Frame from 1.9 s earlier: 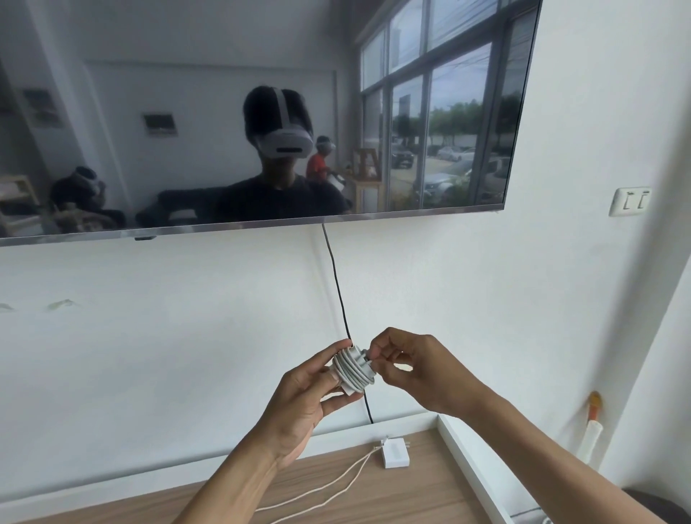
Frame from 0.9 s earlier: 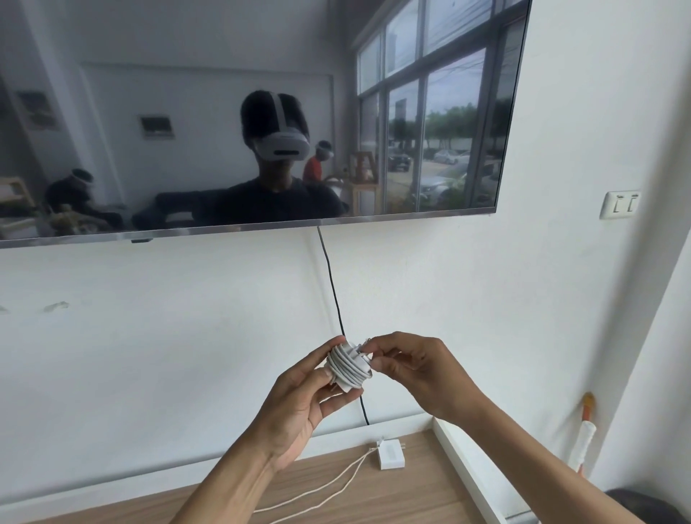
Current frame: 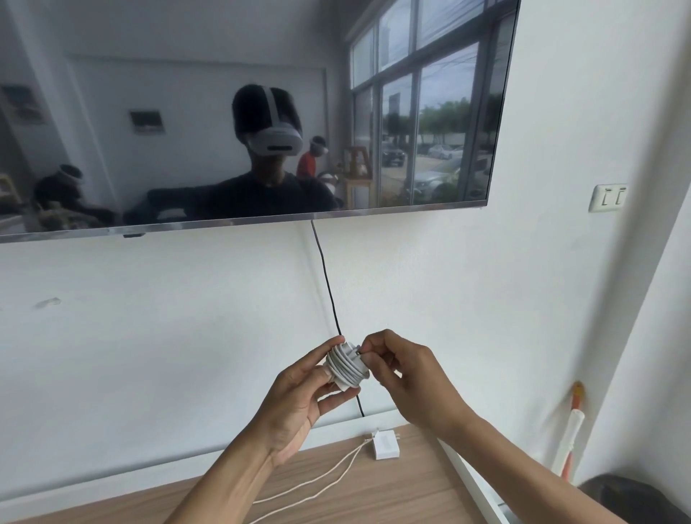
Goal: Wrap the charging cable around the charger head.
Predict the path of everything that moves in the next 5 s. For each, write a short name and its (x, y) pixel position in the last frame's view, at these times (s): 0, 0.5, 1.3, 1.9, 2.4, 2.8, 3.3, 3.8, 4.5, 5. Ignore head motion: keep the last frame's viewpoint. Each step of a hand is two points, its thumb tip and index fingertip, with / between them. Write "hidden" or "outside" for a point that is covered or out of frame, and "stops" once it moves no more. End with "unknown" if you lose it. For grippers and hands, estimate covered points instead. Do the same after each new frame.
small white charger with coiled cable: (347, 365) (345, 359) (340, 352) (339, 355) (341, 354) (342, 355) (341, 346) (340, 358) (349, 359) (333, 375)
left hand: (334, 365)/(348, 342) (334, 362)/(347, 337) (330, 352)/(340, 327) (333, 358)/(340, 332) (328, 354)/(342, 330) (332, 355)/(342, 330) (326, 350)/(339, 322) (325, 360)/(340, 334) (335, 366)/(344, 340) (324, 384)/(316, 357)
right hand: (367, 356)/(361, 358) (371, 355)/(363, 352) (365, 345)/(353, 343) (366, 351)/(360, 354) (364, 347)/(356, 341) (367, 350)/(360, 349) (372, 338)/(357, 334) (364, 354)/(355, 349) (374, 351)/(368, 351) (350, 375)/(348, 360)

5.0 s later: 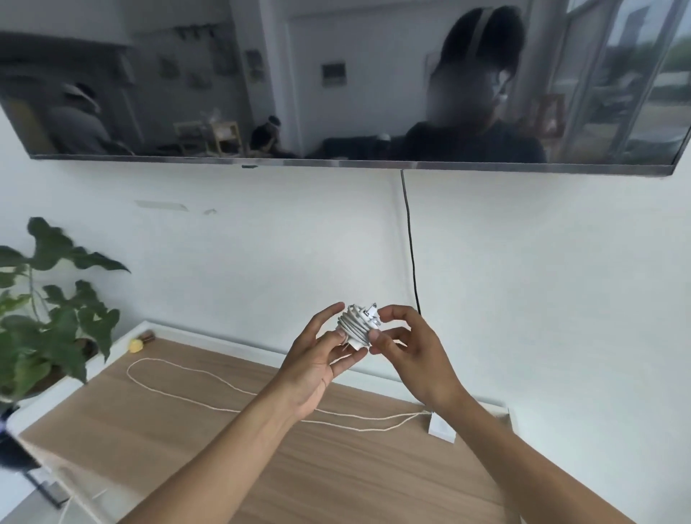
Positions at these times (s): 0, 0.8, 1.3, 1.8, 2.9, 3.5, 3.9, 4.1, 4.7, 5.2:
small white charger with coiled cable: (357, 326) (355, 341) (366, 334) (378, 337) (395, 326) (388, 311) (388, 309) (386, 312) (376, 329) (341, 353)
left hand: (347, 331)/(351, 305) (344, 342)/(354, 322) (355, 331)/(368, 312) (369, 336)/(379, 315) (393, 333)/(394, 308) (376, 320)/(382, 295) (379, 317)/(381, 291) (378, 321)/(378, 294) (366, 338)/(367, 306) (333, 363)/(326, 340)
right hand: (370, 331)/(377, 318) (379, 332)/(367, 329) (386, 328)/(371, 313) (398, 333)/(384, 319) (415, 315)/(413, 318) (396, 334)/(404, 305) (394, 330)/(402, 306) (392, 332)/(399, 308) (395, 318)/(387, 319) (355, 338)/(353, 338)

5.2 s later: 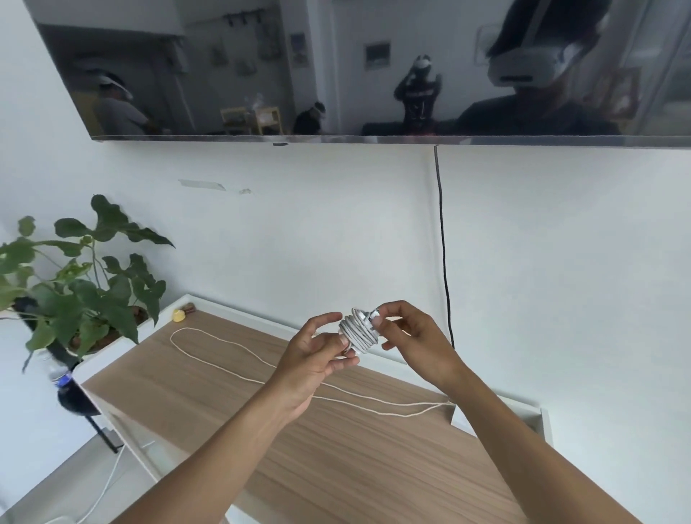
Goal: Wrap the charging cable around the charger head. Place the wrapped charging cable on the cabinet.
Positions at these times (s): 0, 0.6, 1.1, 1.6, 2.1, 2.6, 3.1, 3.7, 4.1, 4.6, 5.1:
small white charger with coiled cable: (360, 331) (276, 369) (199, 381) (202, 395) (203, 397) (209, 397) stops
square white charger with long cable: (461, 421) (461, 421) (461, 421) (461, 421) (461, 421) (461, 421) (461, 421) (461, 421) (461, 421) (461, 421) (469, 410)
left hand: (350, 340)/(346, 318) (262, 375)/(265, 367) (185, 377)/(193, 375) (191, 390)/(198, 393) (193, 387)/(198, 391) (190, 389)/(195, 395) (227, 357)/(228, 360) (379, 381)/(382, 383) (436, 418)/(443, 414) (451, 410)/(458, 405) (435, 392)/(442, 393)
right hand: (374, 317)/(373, 318) (280, 361)/(276, 355) (202, 376)/(200, 378) (202, 388)/(200, 392) (210, 389)/(203, 390) (226, 390)/(219, 396) (252, 363)/(248, 370) (412, 397)/(405, 404) (482, 436)/(489, 439) (455, 422)/(485, 428) (455, 410)/(485, 419)

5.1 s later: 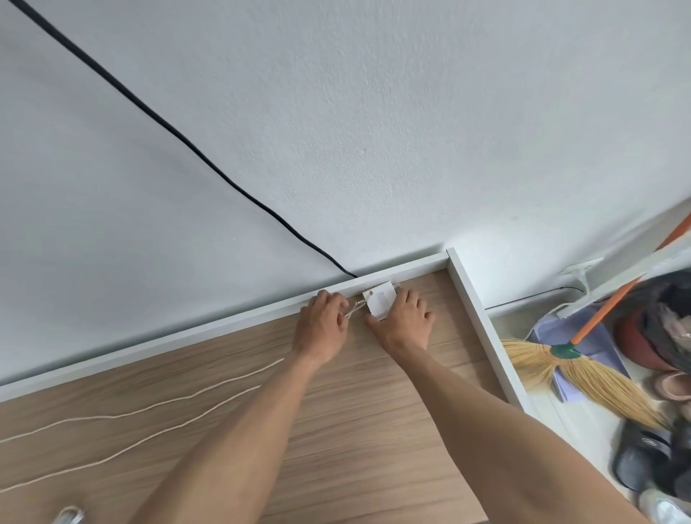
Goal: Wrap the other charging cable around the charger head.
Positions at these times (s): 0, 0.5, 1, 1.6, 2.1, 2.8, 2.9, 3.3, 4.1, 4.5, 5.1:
square white charger with long cable: (381, 299) (418, 252) (412, 90) (286, 316) (139, 296) hidden hidden hidden hidden hidden hidden
left hand: (337, 315)/(345, 307) (376, 267)/(376, 254) (396, 91)/(398, 44) (216, 330)/(280, 269) (124, 264)/(151, 220) unknown
right hand: (367, 315)/(400, 297) (425, 279)/(428, 232) (411, 162)/outside (339, 258)/(376, 310) unknown

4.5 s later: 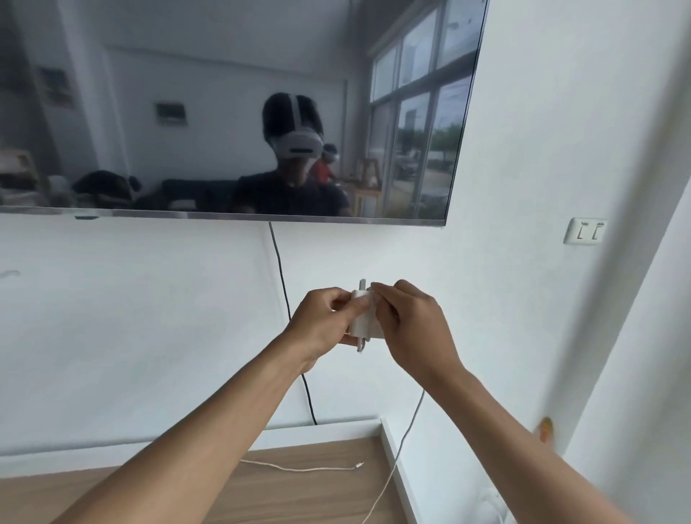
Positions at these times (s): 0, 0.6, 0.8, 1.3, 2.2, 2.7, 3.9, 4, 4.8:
square white charger with long cable: (366, 314) (413, 315) (432, 309) (428, 313) (445, 339) (423, 376) (401, 324) (400, 325) (402, 358)
left hand: (366, 299)/(365, 308) (418, 301)/(417, 295) (434, 302)/(431, 293) (427, 304)/(422, 296) (440, 327)/(446, 324) (425, 360)/(433, 361) (405, 314)/(399, 317) (405, 316)/(397, 316) (410, 354)/(413, 343)
right hand: (382, 294)/(374, 306) (431, 311)/(417, 288) (445, 322)/(433, 300) (441, 343)/(431, 323) (436, 364)/(433, 373) (441, 353)/(453, 375) (407, 352)/(395, 343) (406, 356)/(392, 341) (414, 363)/(416, 381)

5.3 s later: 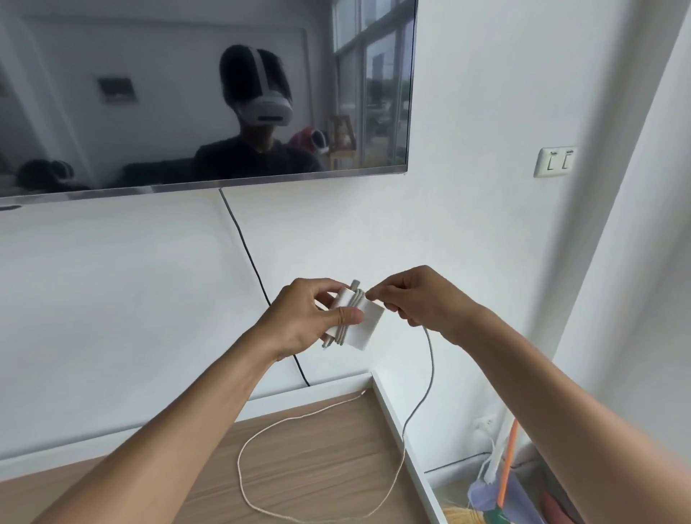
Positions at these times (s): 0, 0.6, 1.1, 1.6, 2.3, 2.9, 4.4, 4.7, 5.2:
square white charger with long cable: (355, 319) (350, 295) (351, 286) (359, 283) (356, 358) (356, 317) (364, 311) (351, 348) (344, 315)
left hand: (364, 315)/(361, 295) (352, 277)/(352, 284) (355, 279)/(350, 280) (357, 277)/(362, 277) (368, 360)/(371, 341) (365, 307)/(360, 307) (365, 312)/(371, 298) (359, 352)/(364, 331) (352, 310)/(348, 306)
right hand: (372, 292)/(371, 308) (363, 295)/(343, 285) (363, 315)/(348, 300) (374, 319)/(371, 322) (380, 330)/(383, 346) (377, 305)/(362, 296) (383, 318)/(372, 331) (367, 321)/(384, 340) (367, 297)/(362, 314)

